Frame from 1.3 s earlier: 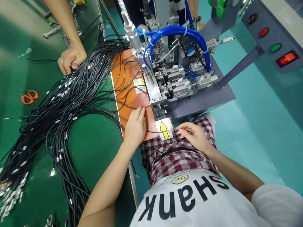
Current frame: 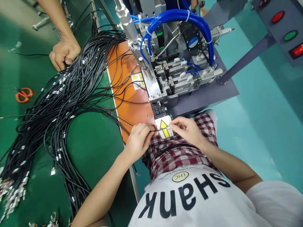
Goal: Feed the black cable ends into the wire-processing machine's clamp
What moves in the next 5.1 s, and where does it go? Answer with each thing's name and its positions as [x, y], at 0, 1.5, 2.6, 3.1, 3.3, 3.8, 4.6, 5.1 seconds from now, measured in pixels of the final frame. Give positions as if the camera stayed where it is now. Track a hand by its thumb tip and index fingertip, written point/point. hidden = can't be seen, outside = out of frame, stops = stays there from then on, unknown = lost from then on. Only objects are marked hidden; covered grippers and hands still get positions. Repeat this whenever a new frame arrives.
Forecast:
black cable with stripped end: [127, 123] [130, 107] [133, 107] stops
left hand: [153, 134]/[155, 132] [154, 111]/[157, 109] [154, 111]/[157, 108] [155, 110]/[157, 108] [155, 110]/[158, 108] [154, 111]/[160, 108] stops
right hand: [170, 127]/[169, 127] [166, 104]/[169, 107] [166, 104]/[169, 107] stops

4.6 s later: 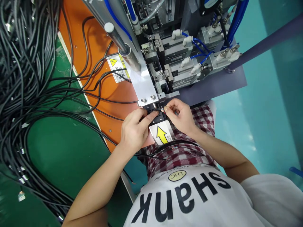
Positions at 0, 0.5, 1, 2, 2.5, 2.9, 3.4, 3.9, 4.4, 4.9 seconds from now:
right hand: [165, 108]/[168, 112] [168, 107]/[168, 110] [168, 108]/[166, 110] [168, 105]/[168, 109] [169, 107]/[170, 110] [169, 112]/[168, 113] [164, 109]/[164, 107] [165, 108]/[166, 110] [167, 107]/[165, 107] [166, 104]/[168, 110]

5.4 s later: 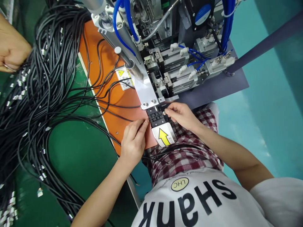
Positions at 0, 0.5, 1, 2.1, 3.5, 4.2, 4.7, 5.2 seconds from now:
black cable with stripped end: [125, 119] [122, 119] [118, 107] [124, 107] stops
left hand: [144, 132]/[149, 120] [142, 133]/[146, 122] [103, 114]/[99, 96] [148, 170]/[154, 166] [161, 140]/[163, 136] [167, 139]/[166, 135] [166, 141]/[164, 132] [159, 139]/[160, 136]
right hand: [164, 110]/[168, 115] [177, 108]/[175, 115] [184, 118]/[184, 120] [187, 128]/[187, 131] [169, 140]/[170, 136] [168, 140]/[170, 140] [170, 140]/[173, 141] [172, 137]/[171, 129]

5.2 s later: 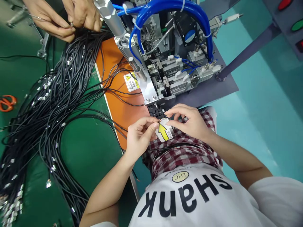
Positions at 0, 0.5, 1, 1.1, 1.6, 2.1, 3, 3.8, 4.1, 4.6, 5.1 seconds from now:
left hand: [158, 124]/[159, 123] [156, 124]/[157, 122] [156, 125]/[156, 125] [156, 125]/[156, 124] [158, 127]/[158, 126] [163, 126]/[162, 124] [161, 127]/[159, 126] [157, 125]/[155, 125] [157, 126]/[155, 126] [157, 126]/[155, 125] [160, 132]/[161, 124]
right hand: [168, 122]/[167, 116] [163, 120]/[162, 127] [159, 119]/[159, 127] [159, 119]/[159, 126] [163, 123]/[164, 125] [166, 125]/[167, 129] [162, 127]/[162, 132] [162, 128]/[160, 125] [160, 126]/[161, 130] [162, 127]/[162, 130] [163, 126]/[163, 126]

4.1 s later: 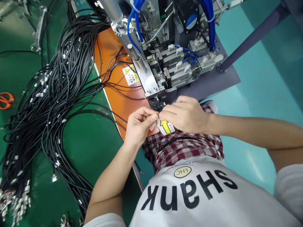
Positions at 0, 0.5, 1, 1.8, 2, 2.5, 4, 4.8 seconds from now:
black cable with stripped end: [123, 119] [122, 118] [124, 115] [124, 123] [124, 122] [125, 122] [125, 127] [125, 127]
left hand: [159, 117]/[157, 117] [158, 117]/[157, 116] [162, 122]/[163, 115] [163, 121]/[162, 117] [164, 121]/[162, 119] [164, 119]/[162, 119] [162, 119]/[162, 118] [162, 118]/[161, 119]

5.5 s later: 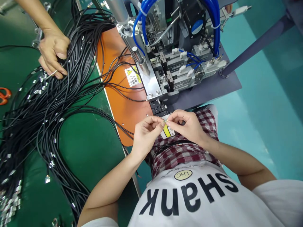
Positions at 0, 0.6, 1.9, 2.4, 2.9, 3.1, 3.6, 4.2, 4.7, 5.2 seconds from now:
black cable with stripped end: [127, 131] [127, 131] [128, 111] [130, 110] [131, 110] [130, 110] [131, 111] stops
left hand: [165, 123]/[164, 123] [165, 122]/[164, 123] [157, 110]/[161, 106] stops
right hand: [168, 123]/[168, 124] [169, 121]/[166, 120] [166, 102]/[168, 105] [166, 100]/[168, 104] [166, 99]/[168, 104] [166, 99]/[168, 104] [167, 101]/[168, 105] [168, 105]/[168, 109] [169, 105]/[168, 108] [167, 102]/[168, 103]

